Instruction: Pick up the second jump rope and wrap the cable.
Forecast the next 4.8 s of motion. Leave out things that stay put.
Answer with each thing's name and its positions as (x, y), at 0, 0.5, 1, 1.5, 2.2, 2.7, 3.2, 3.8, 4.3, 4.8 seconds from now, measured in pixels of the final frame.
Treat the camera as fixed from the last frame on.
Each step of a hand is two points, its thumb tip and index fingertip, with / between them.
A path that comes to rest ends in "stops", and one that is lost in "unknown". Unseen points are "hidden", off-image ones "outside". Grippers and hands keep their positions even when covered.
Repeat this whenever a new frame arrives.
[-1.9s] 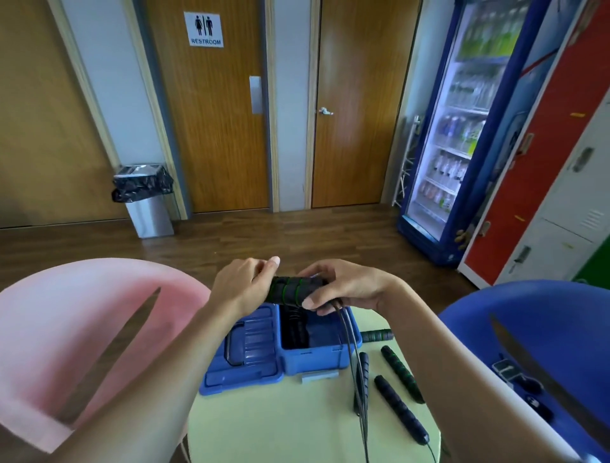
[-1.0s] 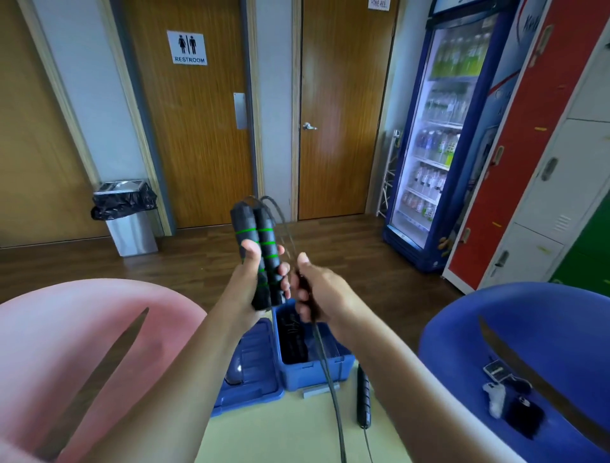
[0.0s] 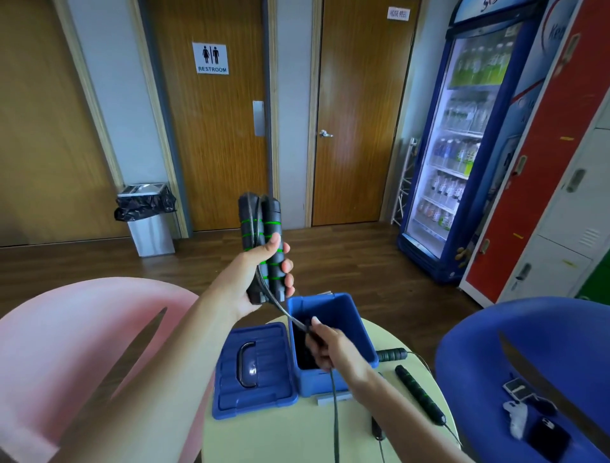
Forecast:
black jump rope with green-striped handles: (262, 243) (258, 262) (246, 262) (265, 289) (223, 219) (228, 214) (271, 257) (248, 222) (221, 174) (228, 192)
left hand: (285, 238)/(289, 253) (270, 247)/(298, 267) (261, 251)/(275, 269) (292, 318)/(263, 317) (253, 243)/(247, 244) (274, 230)/(240, 227) (296, 278)/(269, 253) (274, 239)/(280, 209) (245, 187)/(242, 192) (251, 222)/(209, 181)
right hand: (309, 315)/(318, 347) (277, 263)/(292, 254) (300, 270)/(306, 304) (250, 262)/(260, 262) (265, 248)/(271, 279) (288, 247)/(293, 268) (250, 244)/(258, 223) (271, 229)/(279, 251) (266, 232)/(257, 262) (241, 208)/(252, 231)

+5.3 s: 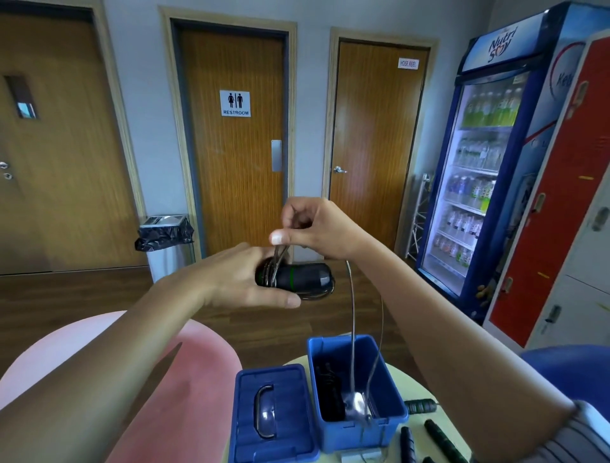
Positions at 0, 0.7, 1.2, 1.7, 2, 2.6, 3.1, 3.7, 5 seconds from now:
black jump rope with green-striped handles: (278, 276) (268, 221) (235, 206) (273, 254) (276, 265) (276, 240) (264, 232) (290, 262) (287, 237)
left hand: (301, 300)/(293, 275) (281, 220)/(295, 223) (262, 191)/(253, 205) (302, 279)/(281, 232) (297, 271)/(300, 251) (292, 222)/(302, 227) (299, 257)/(257, 220) (311, 273)/(305, 244) (321, 266)/(280, 225)
right hand: (268, 238)/(286, 235) (303, 207)/(300, 237) (291, 265)/(279, 293) (267, 224)/(270, 234) (276, 224)/(289, 228) (305, 221)/(306, 260) (297, 246)/(297, 270) (284, 236)/(306, 229) (324, 248)/(326, 253)

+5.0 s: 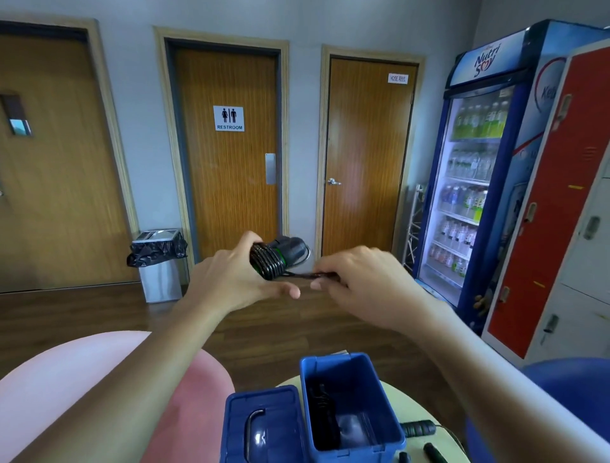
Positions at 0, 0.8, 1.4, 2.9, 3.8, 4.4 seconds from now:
black jump rope with green-striped handles: (271, 260) (307, 285) (310, 295) (315, 314) (323, 317) (327, 322)
left hand: (306, 289)/(265, 246) (332, 302)/(331, 235) (325, 302)/(333, 271) (319, 322)/(329, 293) (338, 336)/(350, 277) (344, 333)/(350, 298)
right hand: (307, 271)/(311, 276) (314, 223)/(314, 257) (338, 262)/(331, 277) (348, 297)/(332, 302) (334, 289)/(334, 300) (365, 311)/(355, 276)

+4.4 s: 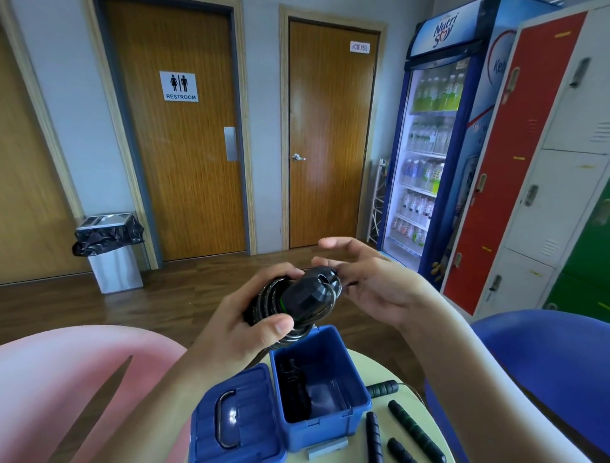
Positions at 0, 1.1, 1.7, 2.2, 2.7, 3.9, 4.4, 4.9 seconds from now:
black jump rope with green-striped handles: (286, 301) (296, 294) (293, 291) (293, 293) (298, 309) (304, 319) (293, 311) (295, 309)
left hand: (300, 312)/(309, 273) (295, 290)/(312, 253) (301, 285)/(310, 257) (298, 294)/(311, 262) (309, 322)/(320, 285) (314, 335)/(316, 274) (299, 316)/(303, 268) (299, 312)/(301, 270)
right hand: (327, 285)/(315, 250) (351, 273)/(340, 243) (345, 258)/(325, 268) (358, 264)/(339, 274) (345, 267)/(350, 284) (344, 294)/(362, 296) (337, 285)/(324, 284) (337, 293)/(317, 290)

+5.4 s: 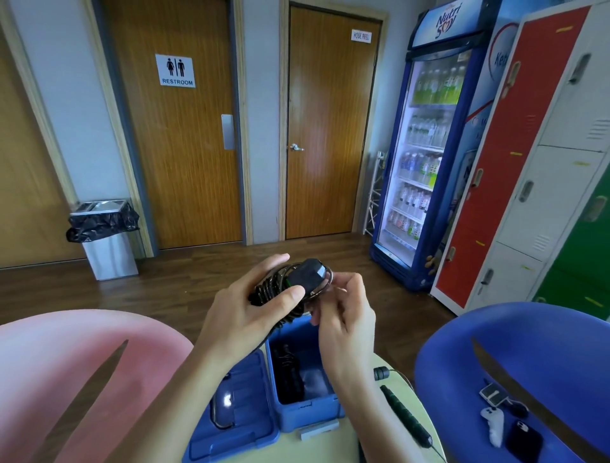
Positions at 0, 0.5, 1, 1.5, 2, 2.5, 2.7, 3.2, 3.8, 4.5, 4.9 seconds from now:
black jump rope with green-striped handles: (287, 289) (282, 287) (287, 291) (298, 300) (295, 304) (302, 325) (302, 312) (310, 297) (301, 289) (298, 281) (301, 282)
left hand: (296, 290)/(293, 254) (291, 278)/(294, 262) (294, 283)/(300, 266) (305, 287)/(309, 261) (304, 284)/(312, 278) (329, 346)/(308, 294) (336, 338)/(304, 273) (308, 281)/(307, 256) (265, 252)/(263, 272) (270, 242)/(265, 268) (275, 251)/(272, 272)
right hand: (326, 288)/(319, 286) (309, 294)/(294, 275) (325, 295)/(329, 275) (321, 306)/(328, 302) (317, 305)/(311, 309) (325, 250)/(306, 315) (317, 259)/(318, 291) (347, 255)/(348, 287) (342, 249)/(339, 275) (331, 244)/(332, 265) (330, 242)/(329, 261)

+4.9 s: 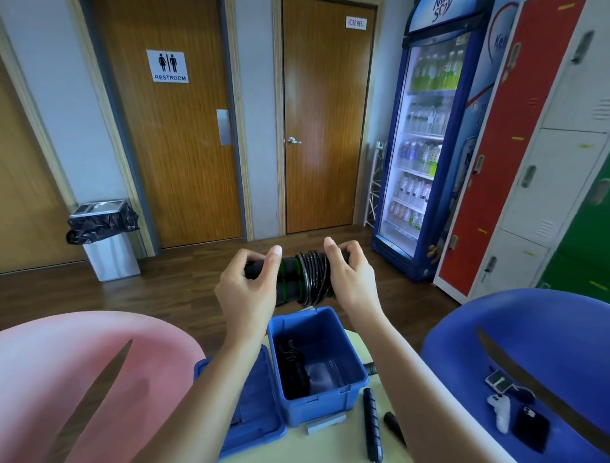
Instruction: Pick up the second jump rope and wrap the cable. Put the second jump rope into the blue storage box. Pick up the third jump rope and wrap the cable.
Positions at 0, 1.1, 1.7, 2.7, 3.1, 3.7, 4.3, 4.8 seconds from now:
black jump rope with green-striped handles: (303, 278) (325, 345) (313, 357) (313, 355) (312, 352) (317, 356) stops
black jump rope with blue-striped handles: (372, 425) (372, 425) (372, 425) (372, 425) (372, 425) (372, 425) (371, 419) (396, 436)
left hand: (275, 246)/(272, 268) (307, 335)/(306, 334) (297, 357)/(282, 341) (299, 364)/(284, 339) (297, 362)/(284, 338) (342, 391)/(336, 387) (381, 440)/(357, 419) (404, 457)/(391, 440)
right hand: (331, 236)/(331, 255) (321, 338)/(331, 327) (313, 351)/(322, 335) (309, 370)/(317, 333) (305, 362)/(318, 331) (381, 373)/(385, 368) (407, 443)/(408, 426) (421, 427)/(428, 445)

